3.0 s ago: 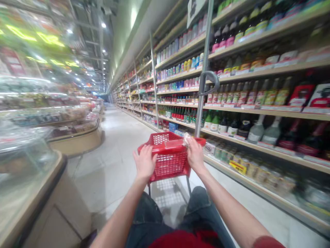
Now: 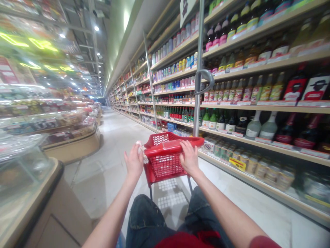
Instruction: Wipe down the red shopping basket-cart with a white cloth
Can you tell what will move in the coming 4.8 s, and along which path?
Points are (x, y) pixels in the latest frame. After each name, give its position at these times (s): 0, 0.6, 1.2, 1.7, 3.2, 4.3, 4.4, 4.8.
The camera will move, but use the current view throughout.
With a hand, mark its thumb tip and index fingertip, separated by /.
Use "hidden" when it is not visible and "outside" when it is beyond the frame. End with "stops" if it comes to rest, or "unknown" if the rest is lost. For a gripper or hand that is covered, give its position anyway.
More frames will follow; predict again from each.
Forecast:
white cloth: (142, 152) (138, 147) (158, 149) (157, 150) (162, 148) (167, 150) (174, 150) (175, 150)
left hand: (141, 151)/(140, 144) (138, 151)/(139, 144) (158, 151)/(161, 144) (156, 151)/(159, 144) (161, 150)/(164, 143) (165, 151)/(168, 146) (171, 152)/(175, 146) (173, 154)/(178, 146)
right hand: (182, 153)/(179, 142) (182, 154)/(178, 143) (183, 154)/(179, 143) (182, 154)/(178, 143) (181, 156)/(178, 143) (183, 145)/(180, 144) (183, 147)/(179, 146) (190, 148)/(187, 144)

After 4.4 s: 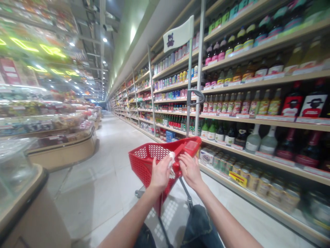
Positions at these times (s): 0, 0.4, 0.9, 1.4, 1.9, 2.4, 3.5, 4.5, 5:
red shopping basket-cart: (161, 170) (161, 170) (160, 173) (161, 174) (159, 174) (159, 173) (159, 177) (162, 175) (162, 176)
white cloth: (171, 163) (173, 163) (172, 166) (168, 169) (164, 169) (172, 168) (171, 169) (165, 172) (165, 172)
left hand: (169, 166)/(173, 159) (171, 167)/(176, 159) (169, 168)/(174, 161) (166, 170)/(170, 163) (162, 171)/(166, 164) (169, 171)/(173, 164) (169, 172)/(172, 165) (163, 173)/(166, 166) (163, 174)/(167, 166)
right hand: (182, 160)/(178, 158) (189, 162)/(186, 157) (202, 159)/(197, 159) (195, 161)/(193, 158) (191, 165)/(191, 156) (187, 171)/(185, 160) (180, 177)/(176, 166) unknown

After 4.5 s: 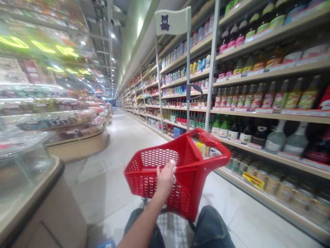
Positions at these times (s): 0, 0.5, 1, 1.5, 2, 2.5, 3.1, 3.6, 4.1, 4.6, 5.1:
white cloth: (173, 170) (173, 171) (167, 172) (167, 170) (185, 166) (191, 169) (201, 173) (224, 162) (221, 163) (207, 182) (208, 186)
left hand: (171, 172)/(174, 164) (171, 172)/(175, 164) (165, 173)/(168, 165) (166, 173)/(169, 164) (184, 174)/(185, 162) (192, 178)/(190, 169) (199, 177)/(208, 176) (216, 191)/(213, 180) (201, 198)/(203, 182) (208, 189)/(207, 184) (204, 200)/(211, 200)

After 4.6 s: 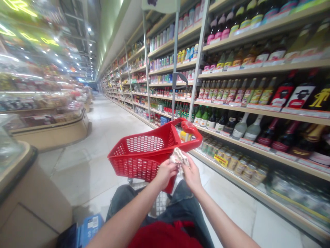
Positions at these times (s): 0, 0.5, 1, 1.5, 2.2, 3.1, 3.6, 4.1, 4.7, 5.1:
white cloth: (179, 158) (180, 161) (179, 161) (188, 144) (183, 151) (198, 142) (177, 157) (174, 160) (179, 154) (189, 143)
left hand: (178, 162)/(179, 159) (175, 171)/(180, 170) (177, 174)/(184, 168) (168, 172)/(172, 161) (168, 174)/(171, 163) (170, 174)/(173, 162) unknown
right hand: (182, 162)/(181, 151) (182, 163)/(184, 154) (177, 165)/(182, 155) (190, 149)/(184, 141) (186, 160)/(178, 152) (200, 152)/(198, 140) (183, 163)/(175, 155) (179, 166)/(171, 159) (184, 161)/(177, 152) (191, 153)/(185, 143)

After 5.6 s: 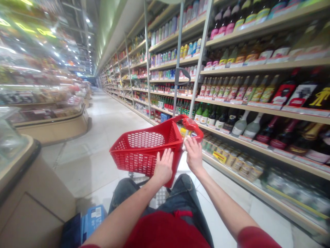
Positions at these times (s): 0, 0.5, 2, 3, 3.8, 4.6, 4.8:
white cloth: (187, 141) (189, 140) (176, 157) (192, 137) (177, 140) (192, 133) (185, 135)
right hand: (190, 150)/(184, 142) (190, 151)/(184, 142) (180, 164)/(173, 158) (194, 144)/(189, 135) (181, 145)/(174, 140) (193, 139)/(187, 133) (188, 141)/(182, 135)

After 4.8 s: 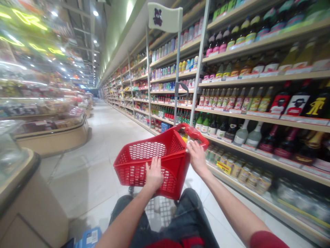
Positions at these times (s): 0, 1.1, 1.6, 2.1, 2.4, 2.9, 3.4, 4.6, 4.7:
red shopping basket-cart: (156, 163) (159, 161) (160, 161) (161, 160) (164, 157) (161, 158) (160, 156) (161, 153) (161, 153)
white cloth: (189, 145) (172, 151) (163, 153) (160, 155) (149, 163) (146, 164) (132, 167) (147, 167) (149, 164)
left hand: (159, 174)/(158, 159) (149, 175)/(150, 161) (141, 177)/(140, 163) (133, 180)/(131, 166) (136, 183)/(134, 168) (138, 182)/(135, 169) (135, 184)/(133, 170) (140, 189)/(139, 174) (143, 188)/(142, 173)
right hand: (193, 152)/(186, 146) (177, 156)/(170, 151) (167, 159)/(161, 153) (164, 160)/(158, 155) (155, 166)/(148, 160) (150, 169)/(144, 164) (137, 171)/(131, 167) (151, 174)/(144, 169) (152, 172)/(146, 167)

